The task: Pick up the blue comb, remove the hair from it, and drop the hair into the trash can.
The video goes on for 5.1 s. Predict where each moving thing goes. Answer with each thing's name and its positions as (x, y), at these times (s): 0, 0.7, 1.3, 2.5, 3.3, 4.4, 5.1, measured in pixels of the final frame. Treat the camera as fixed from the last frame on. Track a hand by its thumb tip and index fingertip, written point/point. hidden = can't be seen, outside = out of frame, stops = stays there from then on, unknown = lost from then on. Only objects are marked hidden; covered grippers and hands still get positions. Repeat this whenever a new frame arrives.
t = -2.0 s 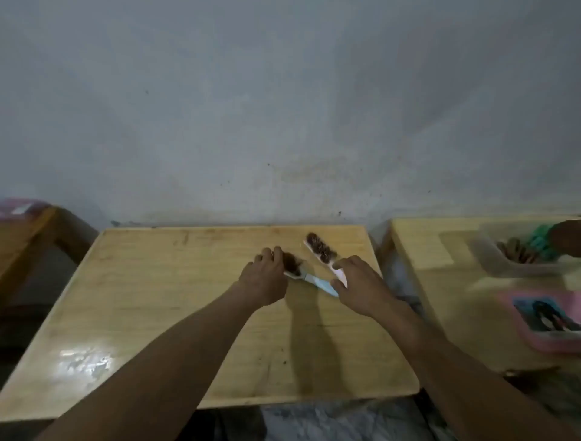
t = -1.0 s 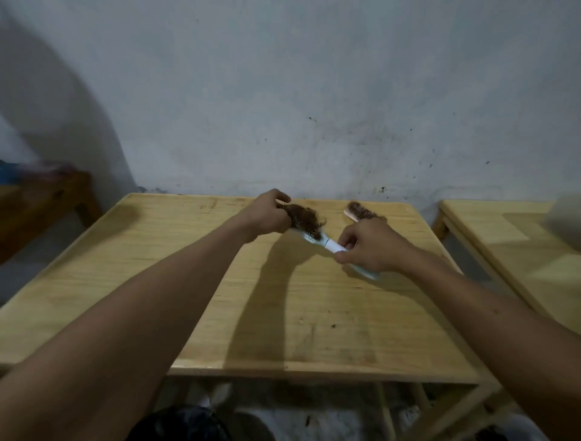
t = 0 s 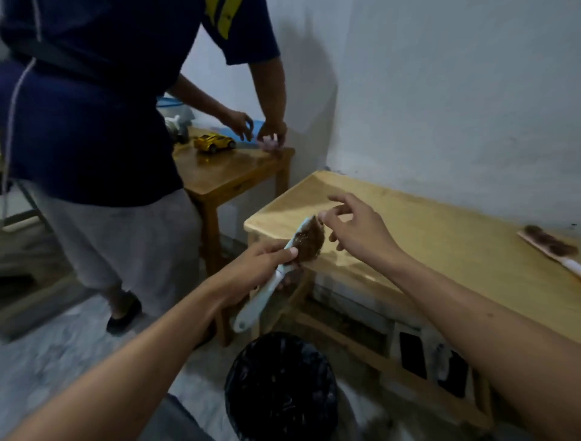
light blue comb: (280, 271) (252, 335) (247, 340) (245, 330) (230, 317) (249, 319) (246, 319)
clump of brown hair: (310, 241) (281, 329) (270, 333) (260, 314) (240, 301) (274, 323) (290, 349)
left hand: (294, 250)/(304, 252) (269, 337)/(271, 338) (259, 348)/(262, 340) (257, 329)/(256, 328) (237, 322)/(237, 319) (252, 321)/(254, 320) (247, 319)/(249, 317)
right hand: (322, 212)/(325, 198) (295, 310)/(295, 313) (307, 324)/(307, 313) (296, 359)/(290, 328) (294, 336)/(291, 338) (281, 335)/(292, 307) (288, 329)/(286, 317)

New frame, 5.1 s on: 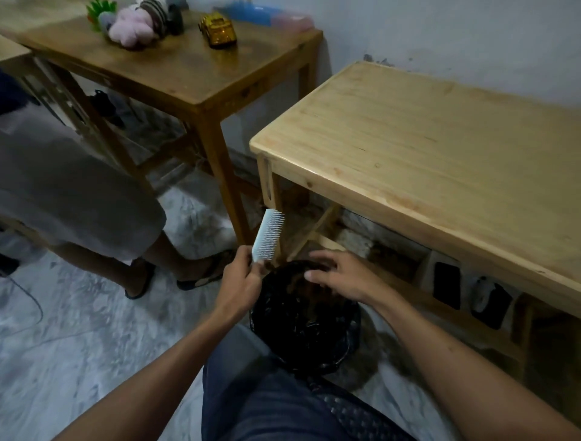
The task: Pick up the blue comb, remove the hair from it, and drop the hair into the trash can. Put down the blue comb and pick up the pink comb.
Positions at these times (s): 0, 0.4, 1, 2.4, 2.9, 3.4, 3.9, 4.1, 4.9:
light blue comb: (259, 257) (274, 261) (248, 253) (368, 127) (425, 113) (427, 103) stops
left hand: (260, 257)/(262, 254) (272, 267)/(280, 262) (250, 253)/(252, 254) (361, 163)/(351, 140) (417, 128)/(407, 124) (427, 117)/(416, 108) (437, 102)/(412, 88) (568, 128)/(536, 118) outside
right hand: (306, 270)/(305, 255) (303, 271)/(302, 274) (311, 268)/(308, 270) (402, 87)/(395, 102) (444, 99)/(448, 105) (452, 85)/(444, 103) (540, 85)/(534, 92) outside outside

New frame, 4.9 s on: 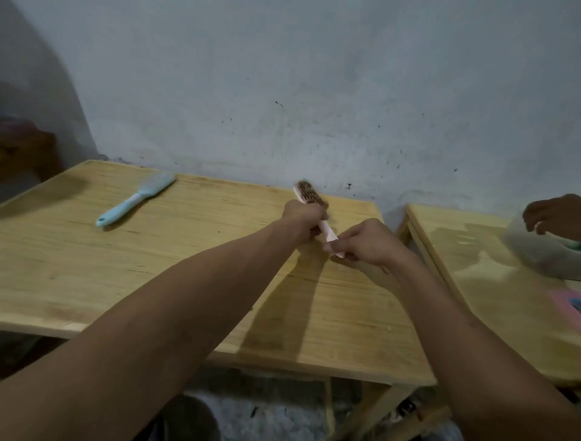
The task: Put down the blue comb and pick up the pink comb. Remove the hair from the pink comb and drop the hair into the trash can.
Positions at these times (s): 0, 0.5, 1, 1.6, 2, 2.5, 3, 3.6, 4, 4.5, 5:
pink comb: (323, 224) (222, 234) (28, 352) outside outside outside outside outside outside outside outside
clump of brown hair: (310, 194) (241, 202) (63, 301) outside (4, 440) outside outside outside outside outside outside
left hand: (327, 220)/(319, 219) (213, 236)/(215, 240) outside outside outside outside outside outside outside outside outside
right hand: (325, 252)/(338, 256) (253, 206)/(260, 202) (62, 284)/(54, 288) (14, 382)/(8, 391) (8, 419)/(15, 409) (65, 370)/(68, 368) (50, 415)/(54, 402) (0, 440)/(3, 437) outside outside outside

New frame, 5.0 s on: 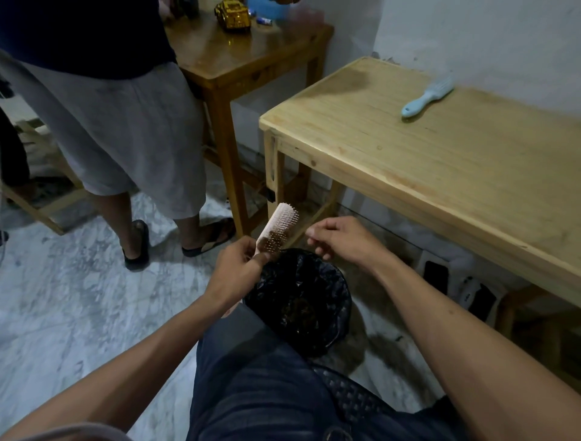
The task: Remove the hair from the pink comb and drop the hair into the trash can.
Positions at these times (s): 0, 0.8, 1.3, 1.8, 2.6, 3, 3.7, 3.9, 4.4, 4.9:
pink comb: (261, 251) (270, 253) (272, 248) (259, 251) (264, 243) (275, 240) (256, 245) (265, 245) (249, 252) (269, 245)
clump of brown hair: (271, 242) (282, 243) (280, 241) (271, 245) (282, 259) (296, 259) (303, 276) (294, 280) (273, 289) (273, 289)
left hand: (268, 251)/(267, 252) (278, 251)/(277, 251) (276, 252)/(280, 249) (261, 261)/(265, 260) (271, 248)/(270, 244) (280, 245)/(280, 236) (259, 250)/(260, 242) (267, 253)/(267, 244) (251, 260)/(250, 255) (271, 252)/(272, 243)
right hand: (307, 231)/(306, 236) (293, 232)/(295, 229) (311, 223)/(311, 227) (312, 218)/(314, 226) (307, 228)/(313, 218) (298, 248)/(291, 231) (305, 252)/(300, 235) (295, 250)/(306, 199) (311, 220)/(307, 218) (281, 264)/(282, 242)

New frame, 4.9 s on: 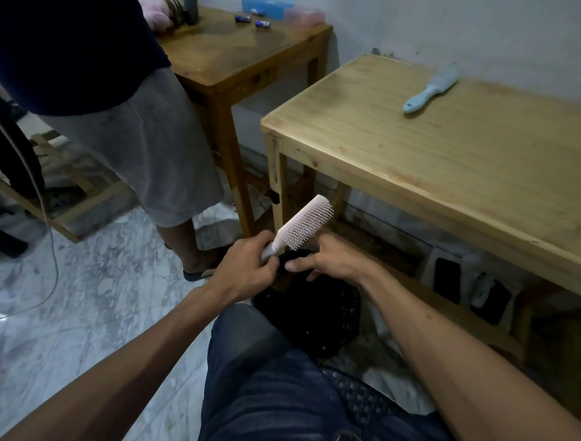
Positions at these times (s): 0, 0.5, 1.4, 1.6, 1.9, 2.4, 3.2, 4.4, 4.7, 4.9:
pink comb: (273, 248) (249, 249) (266, 244) (260, 244) (268, 247) (279, 252) (262, 249) (281, 247) (264, 247) (259, 248)
left hand: (276, 255)/(277, 246) (251, 261)/(251, 247) (265, 253)/(269, 240) (260, 253)/(265, 237) (266, 257)/(270, 242) (276, 261)/(283, 248) (260, 258)/(264, 243) (278, 256)/(281, 244) (265, 258)/(264, 253) (259, 257)/(259, 255)
right hand: (286, 267)/(287, 244) (322, 248)/(311, 240) (292, 234)/(289, 229) (305, 217)/(311, 207) (302, 214)/(301, 208) (314, 212)/(311, 213) (341, 218)/(335, 227) (297, 229)/(296, 235) (309, 232)/(309, 238) (318, 235)/(321, 255)

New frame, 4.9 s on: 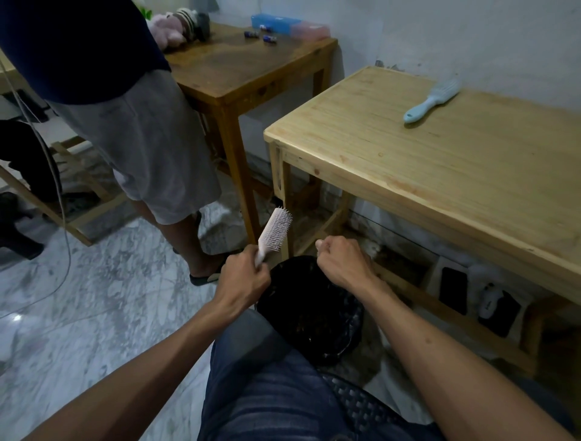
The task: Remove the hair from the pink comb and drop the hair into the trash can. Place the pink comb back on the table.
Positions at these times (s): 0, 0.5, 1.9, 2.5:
pink comb: (261, 253) (271, 231) (461, 110) (463, 106)
left hand: (261, 262)/(261, 259) (274, 242)/(271, 236) (455, 130)/(441, 129) (457, 120)/(443, 107)
right hand: (319, 241)/(321, 261) (285, 205)/(283, 211) (486, 91)/(476, 99) (488, 84)/(476, 114)

